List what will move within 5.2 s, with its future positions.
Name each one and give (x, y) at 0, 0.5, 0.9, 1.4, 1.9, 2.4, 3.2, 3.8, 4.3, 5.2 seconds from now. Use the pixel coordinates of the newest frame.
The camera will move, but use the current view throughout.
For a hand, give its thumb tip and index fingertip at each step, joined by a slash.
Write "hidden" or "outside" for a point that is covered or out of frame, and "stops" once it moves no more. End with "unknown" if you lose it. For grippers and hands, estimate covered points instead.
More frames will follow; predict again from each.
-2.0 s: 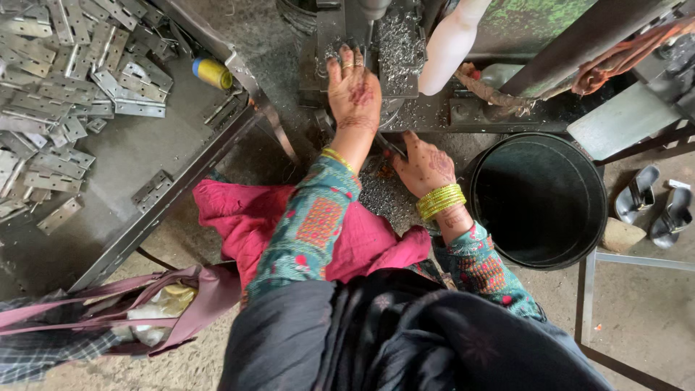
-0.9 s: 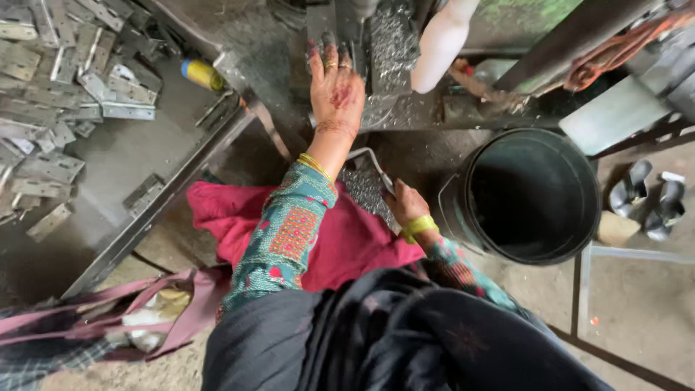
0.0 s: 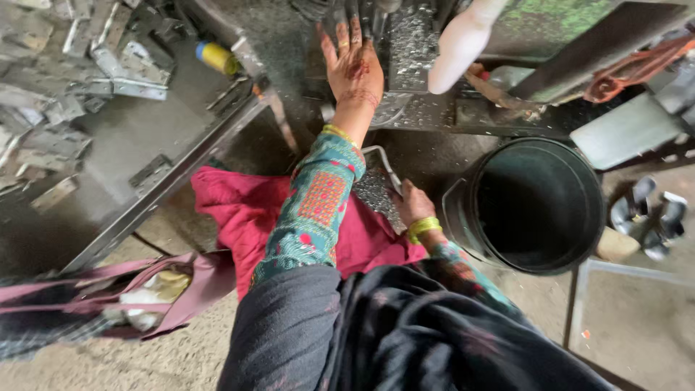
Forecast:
bent metal lever handle: (392, 177) (405, 145) (391, 135) (388, 146) (390, 148) (392, 150) (390, 173) (392, 173) (395, 125) (394, 135)
small stack of dark steel hinges: (151, 175) (155, 166) (157, 161) (371, 59) (370, 57) (359, 44) hidden hidden hidden hidden
left hand: (368, 52)/(365, 38) (163, 156)/(151, 143) (159, 167)/(148, 147) (364, 81)/(369, 53) (376, 102)/(379, 83) (358, 73)/(352, 68) (340, 54)/(331, 29) (360, 45)/(356, 27) (363, 119)/(361, 81) (366, 83)/(364, 80)
right hand: (389, 192)/(401, 188) (418, 121)/(434, 117) (402, 138)/(412, 134) (399, 157)/(408, 153) (399, 159)/(407, 151) (400, 173)/(415, 156) (391, 191)/(403, 185) (392, 185)/(404, 178) (409, 131)/(431, 106) (400, 143)/(416, 124)

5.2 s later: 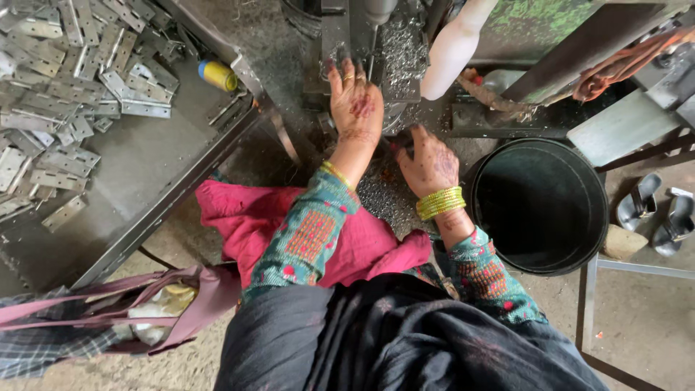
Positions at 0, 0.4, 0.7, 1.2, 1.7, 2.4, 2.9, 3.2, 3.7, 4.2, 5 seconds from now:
bent metal lever handle: (391, 141) (389, 151) (389, 180) (391, 180) (392, 180) (389, 136) (385, 144) (415, 175) (389, 154) (387, 156) (391, 164)
small stack of steel hinges: (227, 112) (227, 112) (227, 112) (227, 112) (227, 112) (214, 104) (269, 105) (400, 145) (355, 83) (352, 70) hidden
left hand: (362, 93)/(360, 90) (365, 81)/(355, 64) (359, 84)/(357, 76) (355, 77)/(354, 53) (359, 71)/(354, 54) (215, 114)/(204, 105) (259, 125)/(259, 112) (380, 151)/(388, 137) (356, 102)/(350, 74) (359, 92)/(361, 80) (359, 69)/(353, 49)
right hand: (398, 148)/(413, 130) (396, 165)/(409, 149) (390, 198)/(404, 196) (391, 196)/(405, 189) (392, 197)/(402, 191) (403, 130)/(422, 114) (390, 147)/(403, 135) (400, 151)/(399, 141) (405, 156)/(410, 146) (397, 172)/(410, 150) (397, 189)/(410, 184)

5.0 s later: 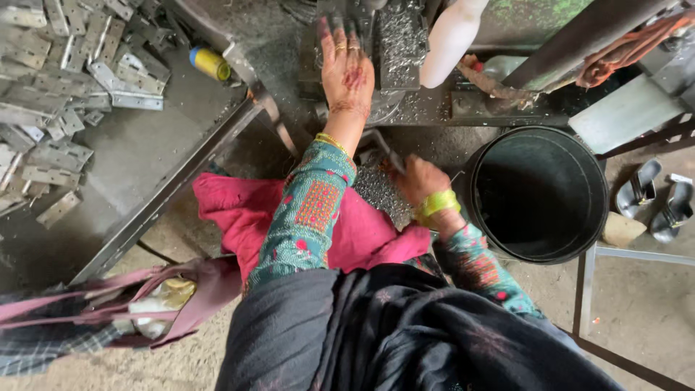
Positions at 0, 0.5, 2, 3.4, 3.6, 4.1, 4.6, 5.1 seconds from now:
bent metal lever handle: (390, 154) (389, 168) (382, 132) (390, 171) (389, 151) (393, 130) (385, 132) (390, 148)
steel butt hinge: (137, 100) (137, 100) (137, 100) (137, 100) (140, 92) (148, 73) (144, 138) (175, 122)
left hand: (355, 57)/(349, 36) (356, 50)/(353, 35) (333, 71)/(330, 54) (359, 54)/(348, 20) (345, 110)/(318, 87) (181, 86)/(141, 50) (158, 140)/(139, 121) (165, 133)/(162, 122)
right hand: (396, 180)/(409, 175) (390, 185)/(403, 181) (397, 135)/(411, 122) (388, 187)/(402, 182) (408, 173)/(420, 161) (405, 119)/(422, 115) (402, 128)/(416, 123) (402, 165)/(415, 157)

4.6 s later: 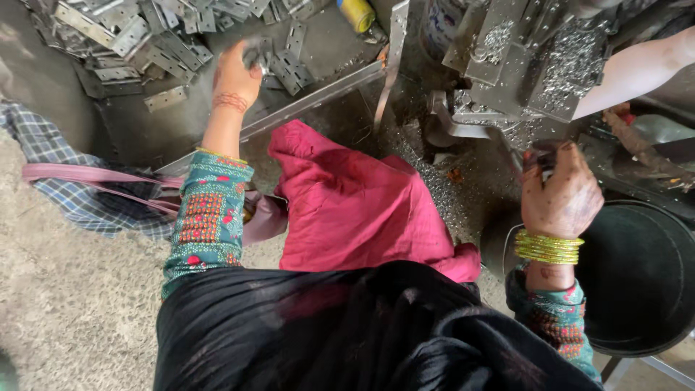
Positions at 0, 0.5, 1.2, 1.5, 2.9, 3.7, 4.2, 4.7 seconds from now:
bent metal lever handle: (506, 152) (496, 169) (499, 176) (491, 167) (477, 189) (508, 160) (502, 158) (477, 187)
steel butt hinge: (258, 60) (296, 57) (522, 55) (522, 39) hidden hidden hidden hidden
folded steel hinge: (291, 74) (286, 79) (276, 87) stops
left hand: (268, 66)/(258, 41) (281, 62)/(283, 51) (491, 116)/(500, 90) (492, 75)/(496, 58) (510, 44)/(503, 45) (502, 86)/(501, 76) (502, 94)/(501, 73) (501, 70)/(503, 53)
right hand: (529, 156)/(546, 157) (501, 190)/(518, 188) (497, 187)/(522, 173) (487, 189)/(515, 175) (468, 199)/(485, 197) (528, 164)/(553, 152) (502, 173)/(522, 159) (466, 198)/(482, 198)

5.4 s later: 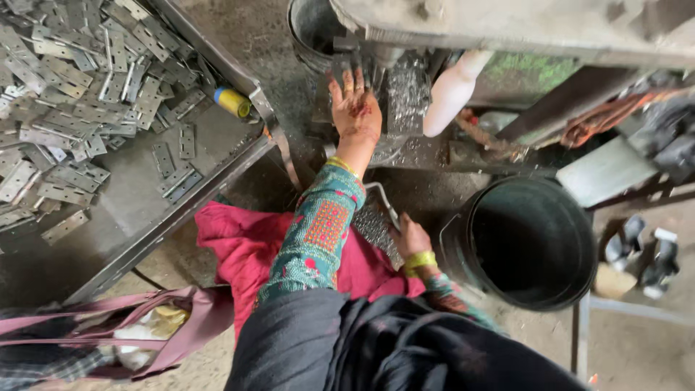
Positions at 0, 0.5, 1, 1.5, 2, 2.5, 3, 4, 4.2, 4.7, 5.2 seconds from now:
bent metal lever handle: (390, 209) (400, 164) (400, 164) (400, 164) (400, 164) (400, 164) (400, 164) (395, 158) (409, 169) (396, 166) (404, 163)
handful of steel hinges: hidden (346, 223) (349, 285) (334, 284) (322, 272) (340, 258) (334, 264) (178, 147) (188, 143) (214, 133) (338, 207)
left hand: (367, 96)/(365, 82) (348, 245)/(357, 226) (351, 306)/(361, 276) (344, 295)/(345, 271) (330, 284)/(326, 259) (345, 268)/(350, 247) (341, 266)/(346, 247) (179, 156)/(156, 139) (197, 152)/(177, 132) (226, 147)/(218, 109) (338, 210)/(338, 186)
right hand: (386, 223)/(400, 218) (373, 241)/(367, 213) (358, 276)/(357, 270) (367, 287)/(362, 256) (336, 282)/(339, 264) (360, 265)/(371, 246) (376, 256)/(384, 237) (422, 156)/(421, 148) (425, 185)/(427, 186) (391, 197)/(393, 173) (347, 232)/(352, 201)

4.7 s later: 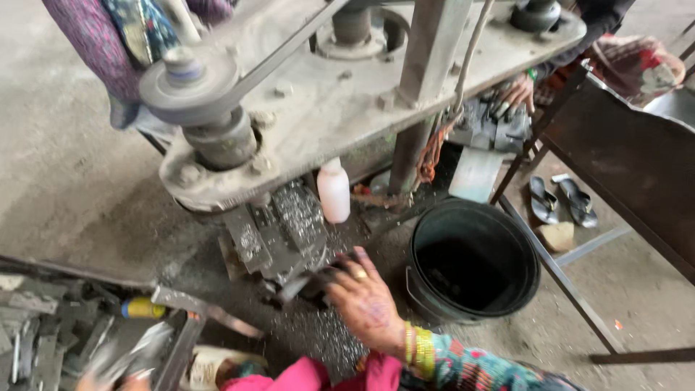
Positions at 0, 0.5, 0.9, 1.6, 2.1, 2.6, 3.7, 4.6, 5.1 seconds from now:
bent metal lever handle: (320, 274) (325, 267) (325, 267) (325, 267) (335, 280) (351, 303) (349, 293) (341, 290) (326, 264)
handful of steel hinges: (136, 350) (298, 337) (300, 327) (297, 308) (271, 240) (265, 228) hidden hidden hidden
left hand: (156, 354)/(131, 323) (301, 339)/(289, 316) (294, 335)/(285, 313) (294, 328)/(291, 293) (292, 261)/(285, 252) (281, 247)/(276, 239) (268, 226)/(263, 218) (270, 233)/(265, 222) (288, 251)/(282, 237)
right hand: (333, 301)/(321, 281) (318, 357)/(307, 324) (323, 351)/(308, 319) (312, 304)/(302, 295) (357, 287)/(351, 279) (358, 319)/(368, 309) (362, 311)/(369, 297) (356, 300)/(358, 275) (329, 264)/(334, 253)

